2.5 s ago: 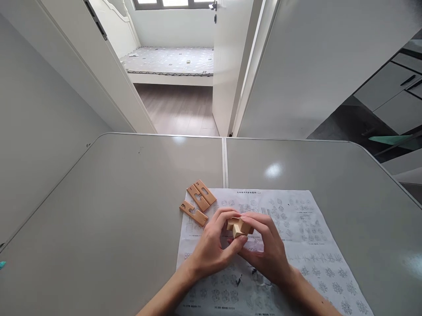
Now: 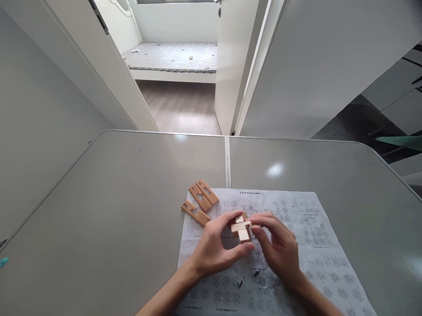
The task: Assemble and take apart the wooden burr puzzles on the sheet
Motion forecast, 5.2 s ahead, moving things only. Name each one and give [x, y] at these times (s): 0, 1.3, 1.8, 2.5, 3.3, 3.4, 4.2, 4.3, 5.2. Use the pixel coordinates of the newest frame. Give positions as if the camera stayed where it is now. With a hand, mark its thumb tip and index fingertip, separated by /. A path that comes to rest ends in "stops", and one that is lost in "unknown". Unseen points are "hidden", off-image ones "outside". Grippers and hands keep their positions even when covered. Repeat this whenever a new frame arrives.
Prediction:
notched wooden block marked 3: [242, 230] [236, 227] [241, 235] [235, 252] [244, 237] [246, 235] [241, 223] stops
notched wooden block: [244, 217] [242, 216] [242, 223] [243, 233] stops
notched wooden block: [247, 226] [244, 224] [249, 231] [245, 248] [254, 247] [254, 245] [254, 225] [253, 225] [255, 229]
left hand: [253, 246]/[245, 214] [244, 238]/[239, 210] [252, 251]/[247, 223] [252, 259]/[230, 253] [248, 250]/[241, 246] [247, 246]/[244, 243] [240, 235]/[243, 239] [239, 234]/[240, 239] [238, 231]/[237, 239]
right hand: [255, 225]/[250, 223] [250, 224]/[244, 221] [253, 227]/[247, 228] [248, 239]/[245, 248] [253, 224]/[249, 236] [255, 221]/[252, 236] [250, 224]/[247, 226] [248, 225]/[249, 230] [246, 227]/[256, 234]

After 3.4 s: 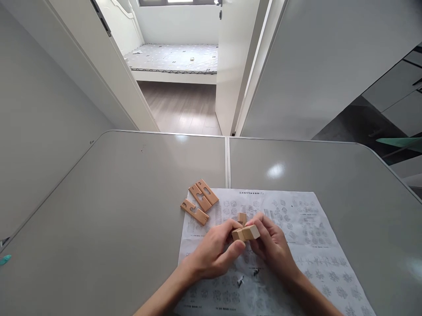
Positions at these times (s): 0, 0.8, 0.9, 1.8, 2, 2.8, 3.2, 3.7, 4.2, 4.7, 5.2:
notched wooden block marked 3: [245, 233] [240, 222] [239, 222] [241, 222] [240, 221] [231, 226] [238, 229] [234, 219] [234, 224] [232, 228] [230, 225]
notched wooden block: [253, 243] [253, 224] [252, 224] [254, 228] [254, 228] [243, 219] [250, 226] [256, 241] [257, 228] [247, 221] [246, 221]
left hand: [246, 245]/[243, 242] [239, 234]/[242, 238] [238, 233]/[239, 238] [237, 230]/[236, 238] [237, 230]/[236, 237] [236, 227]/[235, 236] [237, 230]/[242, 224] [237, 225]/[232, 234] [237, 227]/[225, 241] [240, 234]/[227, 241] [240, 230]/[227, 234]
right hand: [254, 220]/[251, 235] [249, 223]/[246, 225] [247, 224]/[248, 229] [245, 226]/[255, 233] [245, 226]/[254, 233] [238, 225]/[253, 241] [240, 233]/[257, 268] [245, 247]/[258, 282] [249, 234]/[275, 258] [248, 236]/[267, 250] [246, 241]/[270, 249]

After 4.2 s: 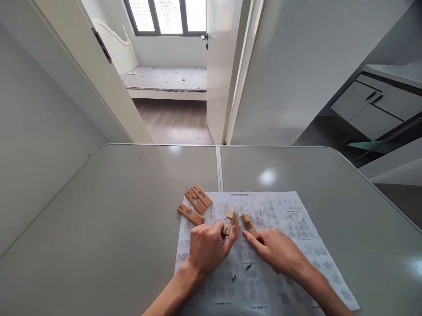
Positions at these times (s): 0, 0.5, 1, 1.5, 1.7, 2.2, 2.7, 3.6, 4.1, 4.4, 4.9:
notched wooden block: [249, 226] [240, 221] stops
left hand: [231, 226]/[221, 241] [234, 233]/[222, 241] [233, 229]/[223, 234] [230, 227]/[225, 235] stops
right hand: [242, 233]/[267, 252] [242, 235]/[259, 245] [240, 238]/[262, 244] [245, 205]/[257, 223] [242, 208]/[254, 226] [239, 209]/[251, 225] stops

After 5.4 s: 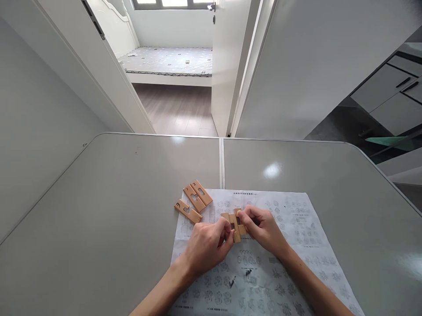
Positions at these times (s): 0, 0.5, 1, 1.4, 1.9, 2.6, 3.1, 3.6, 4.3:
notched wooden block: [240, 221] [240, 221] [240, 221] [240, 221] [239, 220] [229, 213] [227, 219] [217, 222] [218, 228]
flat slotted wooden piece marked 3: [189, 212] [189, 212] [189, 212] [189, 212] [189, 212] [187, 210] [190, 201] [198, 197] [216, 189]
flat slotted wooden piece marked 1: [194, 198] [194, 198] [194, 198] [194, 198] [194, 198] [194, 198] [196, 188] [202, 182] [220, 182]
flat slotted wooden piece marked 2: [202, 193] [202, 193] [202, 193] [202, 193] [202, 193] [202, 193] [203, 183] [209, 176] [226, 180]
left hand: [229, 230]/[227, 237] [229, 230]/[227, 237] [228, 230]/[227, 237] [229, 230]/[227, 236] [226, 224]/[222, 231] [192, 205]/[183, 188] [199, 194]/[199, 178] [206, 186]/[208, 169] [223, 182]/[230, 175]
right hand: [239, 212]/[251, 228] [239, 212]/[251, 227] [239, 212]/[251, 228] [239, 211]/[250, 227] [237, 212]/[248, 227] [230, 221]/[236, 228] [232, 215]/[228, 211] [233, 224]/[226, 222] [233, 219]/[230, 222]

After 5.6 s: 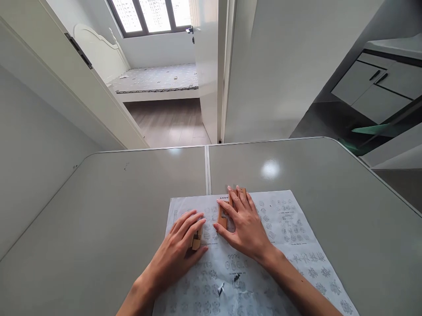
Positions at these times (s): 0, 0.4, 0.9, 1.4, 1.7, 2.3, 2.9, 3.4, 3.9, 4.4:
notched wooden block: [196, 240] [188, 231] [184, 226] stops
flat slotted wooden piece marked 3: [223, 217] [244, 227] [257, 237] [256, 237] [256, 237] [256, 237] [252, 240] [229, 225] [231, 233] [233, 231]
flat slotted wooden piece marked 1: [233, 202] [254, 210] [264, 218] [254, 217] stops
flat slotted wooden piece marked 2: [242, 196] [266, 207] [278, 216] [271, 213] stops
left hand: [203, 245]/[209, 220] [194, 234]/[197, 212] [225, 251]/[220, 217] [245, 233]/[244, 219] [240, 232]/[230, 238] [235, 230]/[220, 242] [228, 222]/[213, 239] [227, 221]/[241, 247] [230, 223]/[247, 257] [235, 226]/[247, 242]
right hand: [216, 223]/[217, 201] [238, 231]/[237, 209] [254, 250]/[250, 221] [255, 251]/[247, 224] [257, 253]/[245, 227] [253, 255]/[245, 228] [246, 255]/[247, 218] [225, 241]/[221, 205] [229, 250]/[221, 215] [247, 245]/[237, 211]

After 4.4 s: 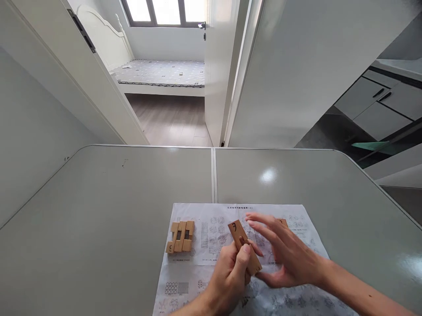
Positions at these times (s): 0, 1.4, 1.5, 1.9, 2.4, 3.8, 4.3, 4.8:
flat slotted wooden piece marked 3: [245, 248] [244, 241] [244, 242] [245, 234] [245, 229] stops
flat slotted wooden piece marked 2: [283, 224] [286, 240] [286, 241] [287, 238] [270, 236] [266, 227] stops
left hand: [250, 243]/[259, 260] [241, 235]/[252, 245] [241, 235]/[252, 245] [244, 234]/[254, 241] [243, 232]/[246, 242] [247, 230]/[247, 243] [247, 231]/[246, 246] [246, 229]/[243, 245]
right hand: [258, 263]/[250, 225] [275, 220]/[288, 228] [274, 220]/[286, 229] [273, 213]/[285, 228] [245, 202]/[250, 215] [242, 204]/[248, 212] [241, 203]/[246, 216] [237, 207]/[242, 217]

